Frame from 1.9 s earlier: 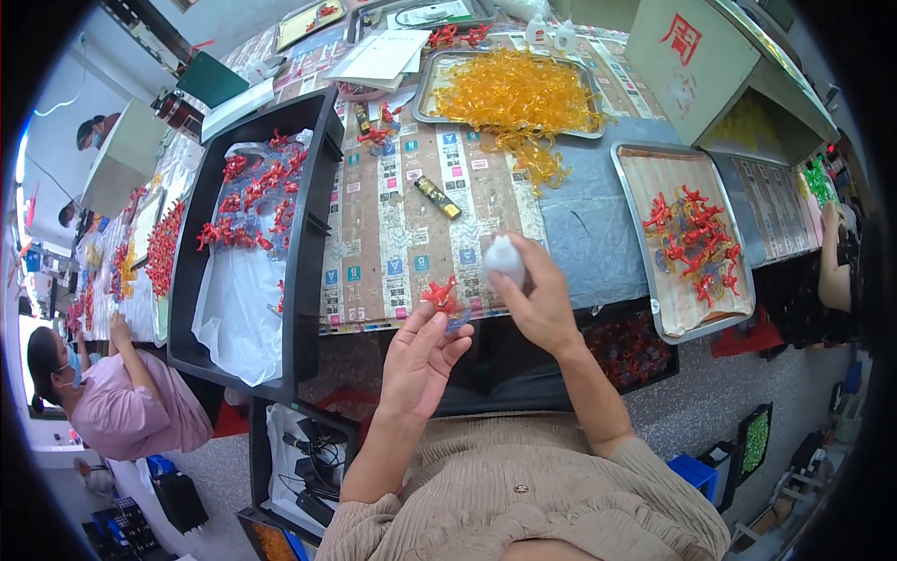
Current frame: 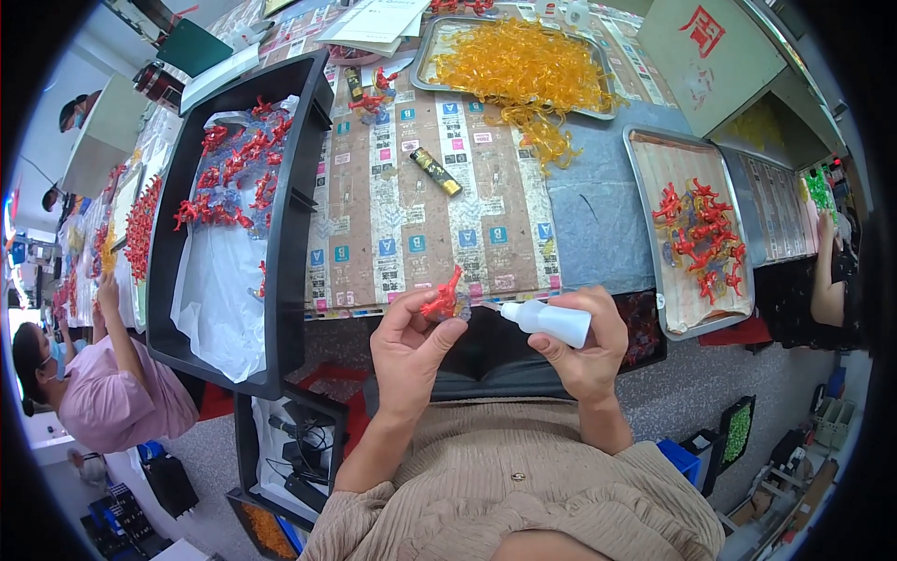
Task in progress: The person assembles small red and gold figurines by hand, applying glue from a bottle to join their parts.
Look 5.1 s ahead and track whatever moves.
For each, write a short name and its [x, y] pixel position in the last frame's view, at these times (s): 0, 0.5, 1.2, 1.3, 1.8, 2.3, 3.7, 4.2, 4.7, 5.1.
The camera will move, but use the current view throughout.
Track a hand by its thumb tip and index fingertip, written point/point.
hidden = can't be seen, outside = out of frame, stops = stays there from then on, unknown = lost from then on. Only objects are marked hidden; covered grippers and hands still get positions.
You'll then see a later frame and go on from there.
white glue bottle: [551, 321] [552, 320] [551, 329] [551, 330] [548, 327] [551, 331] [558, 306] [470, 227] stops
left hand: [460, 324]/[440, 292] [447, 319]/[434, 287] [459, 325]/[453, 296] [459, 325]/[455, 297] [462, 326]/[462, 301] [468, 329]/[458, 304] [472, 329]/[455, 304] [430, 326]/[440, 306] [441, 330]/[448, 308] [440, 332]/[448, 313]
right hand: [525, 344]/[556, 302] [527, 344]/[558, 300] [523, 354]/[553, 310] [524, 353]/[555, 310] [523, 352]/[553, 309] [523, 352]/[554, 312] [533, 314]/[566, 291] [466, 246]/[480, 211] [585, 160]/[585, 145] [569, 159]/[571, 148]

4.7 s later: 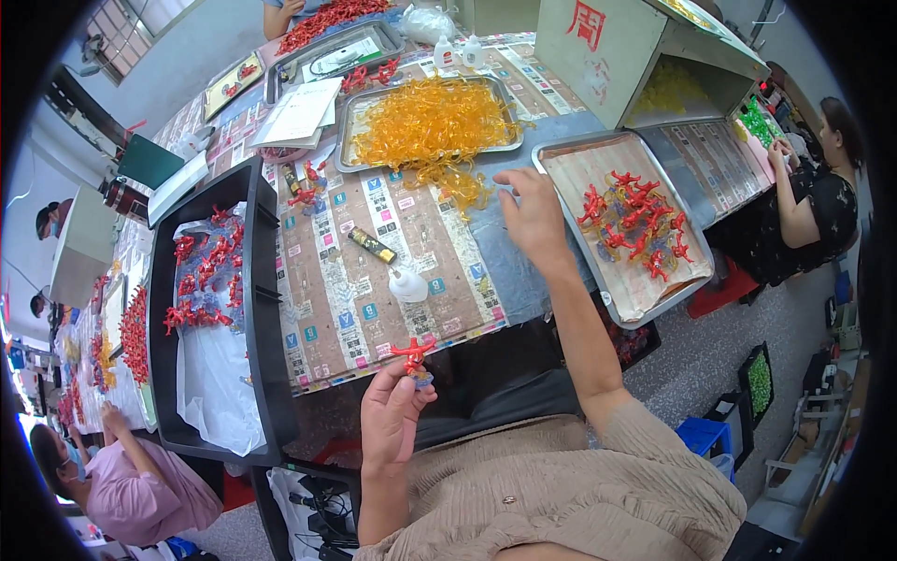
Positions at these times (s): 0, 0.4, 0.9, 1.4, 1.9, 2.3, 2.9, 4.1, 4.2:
red figurine on clear blue base: [416, 360] [414, 362] [417, 358] [420, 354] [423, 349] [422, 351] [436, 358] [454, 359] [454, 359]
curved translucent gold piece: hidden [484, 192] [491, 215] [506, 264] [472, 327] [478, 316] [448, 354] [440, 366] [440, 366]
right hand: [503, 193]/[499, 179] [489, 196]/[489, 186] [500, 225]/[497, 203] [502, 260]/[485, 236] [477, 320]/[466, 307] [475, 330]/[465, 319] [470, 363]/[459, 346] [474, 374]/[468, 359] [475, 375]/[469, 360]

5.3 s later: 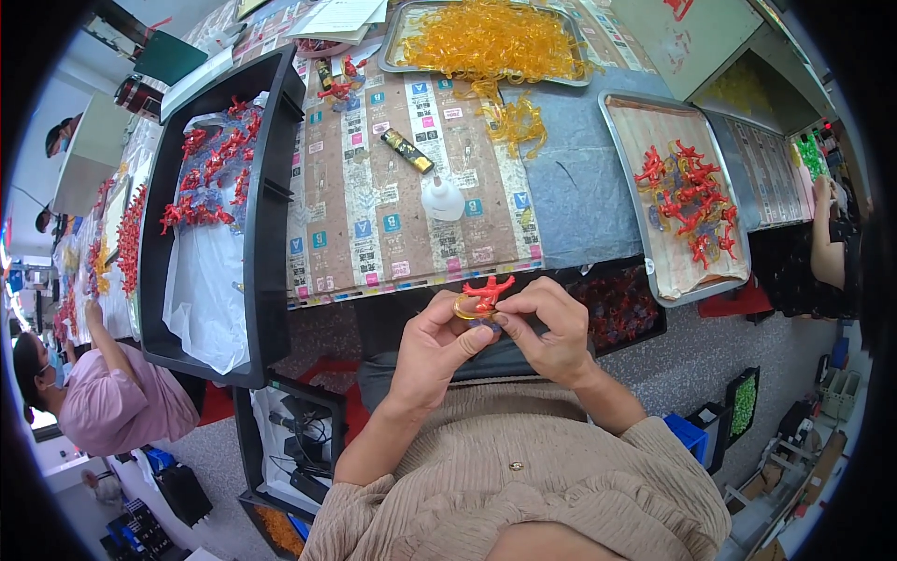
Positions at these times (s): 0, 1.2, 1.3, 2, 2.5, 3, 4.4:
curved translucent gold piece: [468, 309] [475, 313] [474, 314] [468, 311] [463, 301] [459, 296] [505, 302]
left hand: [491, 330]/[490, 301] [491, 333]/[491, 302] [490, 331]/[492, 301] [487, 328]/[489, 303] [476, 311]/[489, 303] [475, 305]/[484, 292] [497, 315]/[490, 285]

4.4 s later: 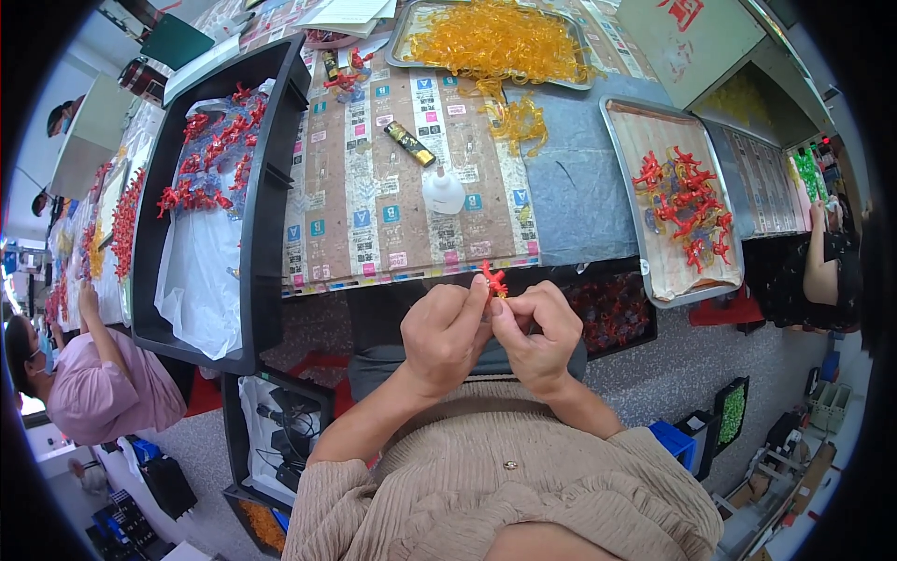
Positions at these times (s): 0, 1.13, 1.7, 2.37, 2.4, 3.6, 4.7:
curved translucent gold piece: [500, 296] [490, 313] [486, 316] [486, 316] [487, 316] [461, 284] [474, 293]
left hand: [491, 310]/[486, 279] [489, 316]/[486, 291] [485, 320]/[482, 295] [487, 323]/[481, 295] [487, 322]/[482, 294] [469, 294]/[476, 279] [488, 310]/[489, 283]
right hand: [495, 302]/[505, 306] [489, 321]/[466, 284] unknown

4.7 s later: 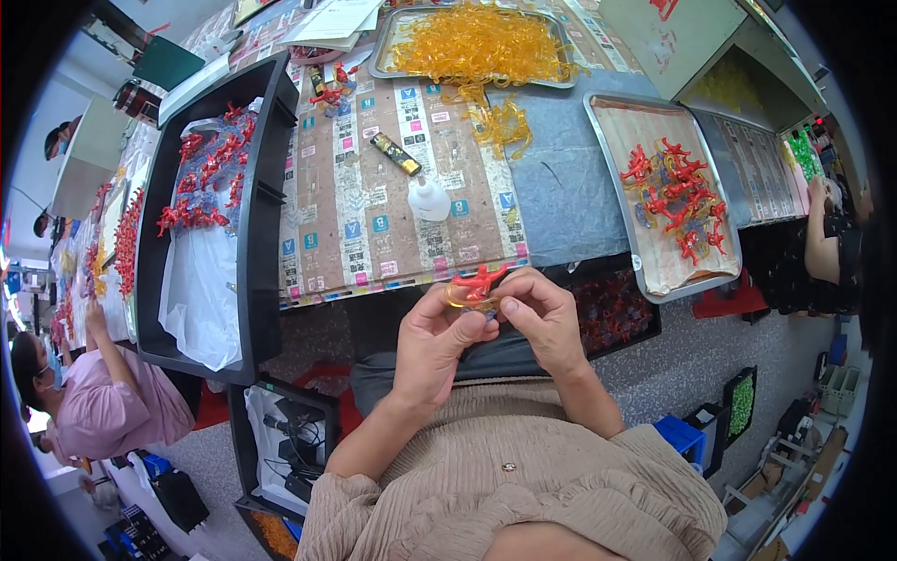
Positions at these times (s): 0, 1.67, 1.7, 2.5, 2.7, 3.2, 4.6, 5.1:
red figurine on clear blue base: [481, 288] [490, 296] [491, 296] [483, 283] [488, 283] [508, 281] hidden hidden
curved translucent gold piece: [464, 297] [488, 316] [488, 316] [464, 290] [472, 287] [497, 282] hidden hidden
red figurine on clear blue base: hidden hidden hidden hidden hidden hidden [197, 278] [439, 305]
left hand: [477, 313]/[479, 287] [486, 323]/[476, 293] [487, 324]/[475, 294] [486, 309]/[481, 279] [488, 315]/[486, 284] [492, 310]/[500, 287] [215, 305]/[207, 283] [413, 308]/[428, 302]
right hand: [500, 306]/[496, 299] [472, 334]/[472, 281] [472, 334]/[472, 281] [506, 302]/[495, 282] [510, 300]/[501, 288] [527, 298]/[522, 291] [612, 269]/[611, 257] [459, 300]/[443, 275]

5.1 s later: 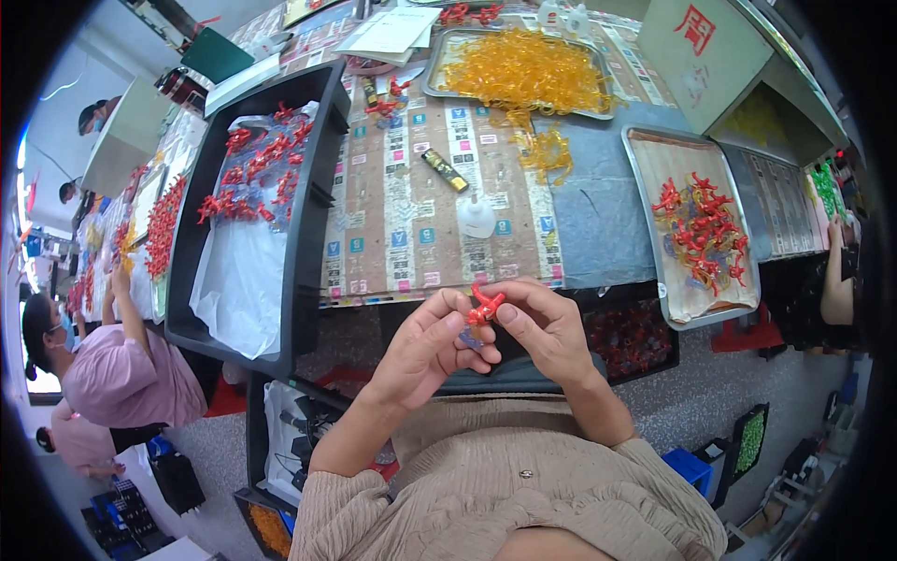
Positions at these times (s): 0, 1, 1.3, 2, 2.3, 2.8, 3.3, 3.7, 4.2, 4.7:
white glue bottle: [476, 217] [494, 220] [572, 272] [563, 315] [560, 315] [563, 316] [561, 315] [563, 315] [554, 317] [554, 316]
red figurine on clear blue base: [481, 314] [450, 293] [450, 286] [459, 281] [458, 282] [459, 281] [456, 279] [460, 281] [472, 290] [475, 292]
left hand: [457, 315]/[471, 311] [431, 304]/[452, 280] [450, 310]/[451, 273] [478, 313]/[458, 273] [477, 314]/[458, 275] [477, 313]/[458, 275] [468, 309]/[453, 275] [469, 309]/[460, 281] [483, 315]/[472, 292] [489, 317]/[474, 292]
right hand: [500, 311]/[487, 287] [488, 237]/[502, 199] [557, 287]/[570, 246] [537, 336]/[568, 298] [535, 336]/[564, 301] [536, 336]/[564, 302] [535, 336]/[562, 300] [536, 338]/[565, 301] [528, 340]/[556, 303] [526, 339]/[556, 303]

